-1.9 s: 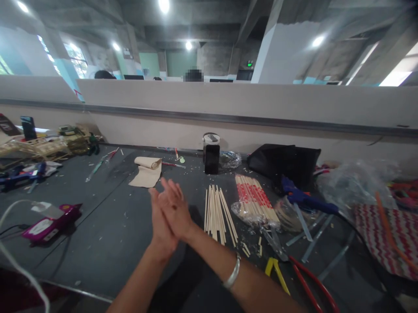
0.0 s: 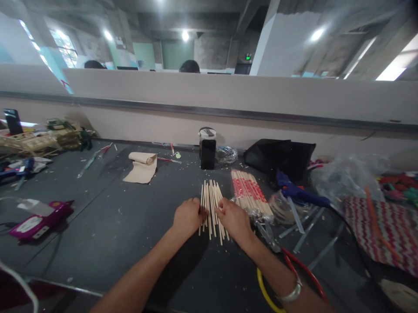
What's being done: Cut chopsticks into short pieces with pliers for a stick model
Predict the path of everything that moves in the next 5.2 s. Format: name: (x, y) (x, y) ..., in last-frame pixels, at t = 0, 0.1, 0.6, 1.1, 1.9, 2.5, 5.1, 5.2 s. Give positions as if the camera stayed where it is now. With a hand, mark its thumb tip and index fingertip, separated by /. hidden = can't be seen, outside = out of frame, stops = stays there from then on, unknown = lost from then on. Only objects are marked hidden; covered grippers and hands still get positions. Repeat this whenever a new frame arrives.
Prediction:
small bunch of wooden chopsticks: (210, 209) (210, 209) (210, 209) (207, 201) (202, 200) (186, 194) (216, 203) (216, 203)
small bunch of wooden chopsticks: (204, 204) (201, 205) (198, 203) (194, 206) stops
left hand: (204, 209)/(199, 211) (199, 207)/(197, 210) (197, 206)/(194, 204) (208, 212)/(206, 213) (201, 207)/(199, 211) (187, 209)/(188, 210) unknown
right hand: (217, 208)/(220, 208) (220, 208)/(222, 209) (224, 207)/(224, 208) (222, 206)/(220, 207) (212, 198)/(209, 198) (182, 197)/(183, 201) (208, 204)/(208, 207) (208, 204)/(208, 207)

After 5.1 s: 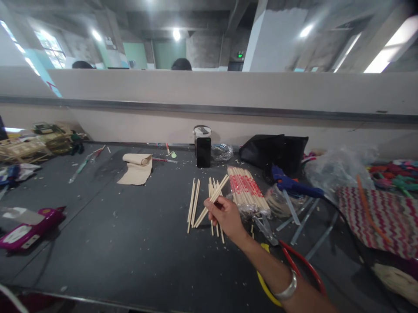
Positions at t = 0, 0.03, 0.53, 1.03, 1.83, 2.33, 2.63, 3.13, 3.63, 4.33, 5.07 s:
blue cutting pliers: hidden hidden hidden (133, 271) (144, 222) (144, 222) (144, 222) (144, 222) (144, 222) (144, 222) (166, 215)
small bunch of wooden chopsticks: (212, 200) (212, 200) (215, 198) (198, 208) (190, 199) (177, 194) (178, 194) (181, 199) (191, 209) (175, 213) (147, 188)
right hand: (205, 202)/(205, 204) (205, 202)/(205, 204) (210, 197)/(208, 202) (192, 217)/(201, 229) (181, 206)/(193, 215) (186, 224)/(192, 191) (188, 229)/(191, 194) (187, 242)/(185, 207) (185, 198)/(187, 205) (168, 200)/(171, 209) (168, 222)/(169, 217)

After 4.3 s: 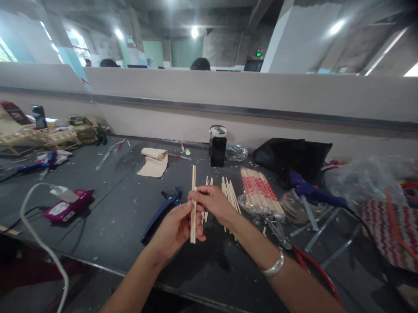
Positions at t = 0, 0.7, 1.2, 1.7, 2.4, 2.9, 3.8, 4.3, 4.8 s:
blue cutting pliers: (163, 210) (182, 206) (199, 194) (212, 201) (236, 214) (242, 209) (248, 234) (247, 228) (254, 214)
small bunch of wooden chopsticks: (193, 204) (169, 179) (162, 170) (178, 176) (198, 188) (215, 197) (234, 227) (230, 218) (220, 210)
left hand: (192, 201)/(203, 209) (175, 179)/(176, 184) (168, 172)/(173, 176) (184, 180)/(186, 186) (198, 197)/(197, 209) (212, 211)/(207, 227) (210, 241)/(210, 252) (201, 230)/(211, 226) (204, 225)/(209, 228)
right hand: (188, 192)/(190, 201) (183, 213)/(183, 208) (208, 212)/(206, 206) unknown

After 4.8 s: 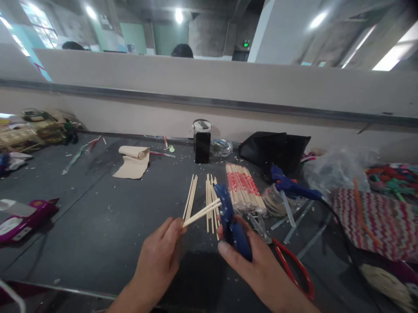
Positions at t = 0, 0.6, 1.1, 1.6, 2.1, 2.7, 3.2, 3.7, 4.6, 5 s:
blue cutting pliers: (230, 222) (239, 214) (240, 213) (236, 208) (236, 211) (233, 218) (227, 224) (226, 224) (248, 246) (243, 258)
small bunch of wooden chopsticks: (199, 215) (223, 216) (225, 222) (222, 218) (188, 199) (193, 202) (191, 200) (193, 198) (219, 229) (229, 240)
left hand: (181, 233)/(186, 236) (191, 241)/(203, 236) (209, 245)/(204, 260) (214, 239)/(212, 254) (192, 201)/(195, 204) (197, 204)/(200, 204) (196, 201)/(199, 202) (200, 202)/(202, 207) (205, 251)/(201, 271) (207, 263)/(202, 280)
right hand: (221, 244)/(220, 225) (211, 217)/(216, 217) (214, 226)/(220, 221) (213, 220)/(216, 224) (210, 232)/(222, 215) (207, 236)/(216, 222) (205, 239)/(213, 221) (206, 239)/(215, 223) (247, 259)/(241, 224) (252, 268)/(238, 230)

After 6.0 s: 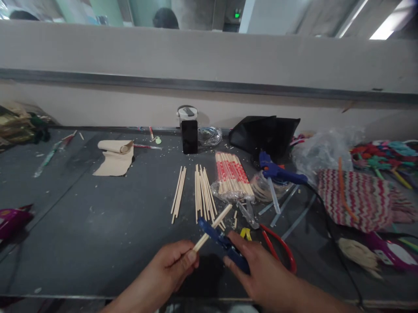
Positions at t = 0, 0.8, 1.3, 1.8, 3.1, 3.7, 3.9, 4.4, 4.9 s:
blue cutting pliers: (226, 245) (233, 244) (235, 246) (237, 246) (227, 235) (231, 234) stops
small bunch of wooden chopsticks: (210, 230) (207, 230) (210, 235) (188, 226) (136, 190) (130, 194) stops
small bunch of wooden chopsticks: (178, 193) (178, 193) (178, 193) (178, 193) (178, 193) (178, 193) (174, 196) (173, 199) (157, 187)
left hand: (200, 250)/(194, 271) (207, 234)/(198, 249) (208, 239)/(201, 253) (188, 234)/(184, 243) (136, 194)/(139, 193) (164, 186)/(161, 194) (180, 191)/(174, 194) (177, 193)/(176, 196) (167, 182)/(169, 184)
right hand: (230, 259)/(223, 250) (225, 256)/(230, 257) (226, 261)/(233, 260) (226, 255)/(233, 259) (219, 254)/(211, 248) (224, 248)/(215, 246) stops

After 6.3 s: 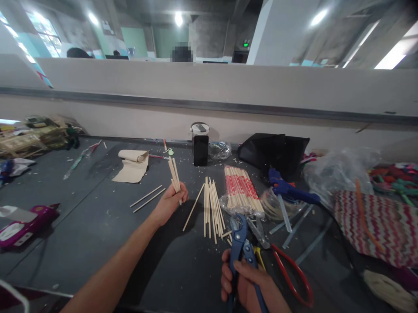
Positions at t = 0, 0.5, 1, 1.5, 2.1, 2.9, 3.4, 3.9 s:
blue cutting pliers: (241, 248) (240, 249) (242, 249) (241, 249) (235, 192) (184, 172) stops
left hand: (187, 193)/(185, 193) (182, 189)/(187, 194) (178, 187)/(186, 195) (184, 193)/(185, 200) (184, 194)/(185, 205) (186, 197)/(186, 201) (181, 194)/(186, 197) (181, 195)/(187, 194)
right hand: (235, 260)/(225, 257) (235, 261)/(225, 258) (235, 261)/(225, 257) (235, 262)/(225, 259) (213, 207)/(219, 201) (178, 186)/(180, 183) stops

